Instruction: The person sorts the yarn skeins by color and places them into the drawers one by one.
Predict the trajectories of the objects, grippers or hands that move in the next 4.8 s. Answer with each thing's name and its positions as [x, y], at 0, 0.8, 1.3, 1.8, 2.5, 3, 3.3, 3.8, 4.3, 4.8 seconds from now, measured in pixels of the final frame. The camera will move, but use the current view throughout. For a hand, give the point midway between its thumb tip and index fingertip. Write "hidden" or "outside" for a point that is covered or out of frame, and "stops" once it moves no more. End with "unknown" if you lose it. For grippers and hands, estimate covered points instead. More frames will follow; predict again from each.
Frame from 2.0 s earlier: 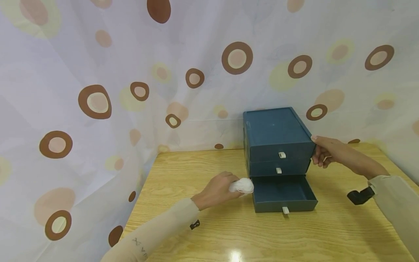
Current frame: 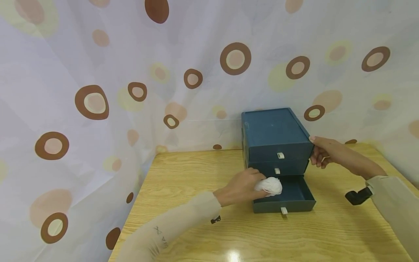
white yarn skein: [268, 187] [275, 190] [277, 192] [275, 191] [273, 195] stops
left hand: [269, 186] [276, 189] [278, 192] [276, 191] [275, 193] [277, 188] [279, 190] [283, 200] [285, 216] [282, 219]

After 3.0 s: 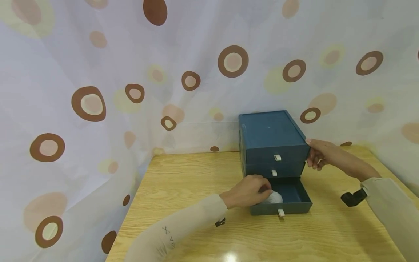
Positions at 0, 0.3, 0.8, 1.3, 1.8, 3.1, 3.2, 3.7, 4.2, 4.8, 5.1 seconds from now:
white yarn skein: [272, 198] [272, 198] [272, 198] [272, 198] [272, 198] [272, 198] [272, 198] [267, 192] [266, 186] [264, 181] hidden
blue drawer with white pull tab: [280, 197] [280, 197] [280, 197] [280, 197] [280, 197] [278, 196] [279, 196] [277, 193] [275, 188] [273, 184] [273, 182]
left hand: [274, 190] [276, 192] [280, 201] [282, 218] [279, 221] [287, 213] [286, 212] [285, 206] [282, 199] [280, 193] [280, 190]

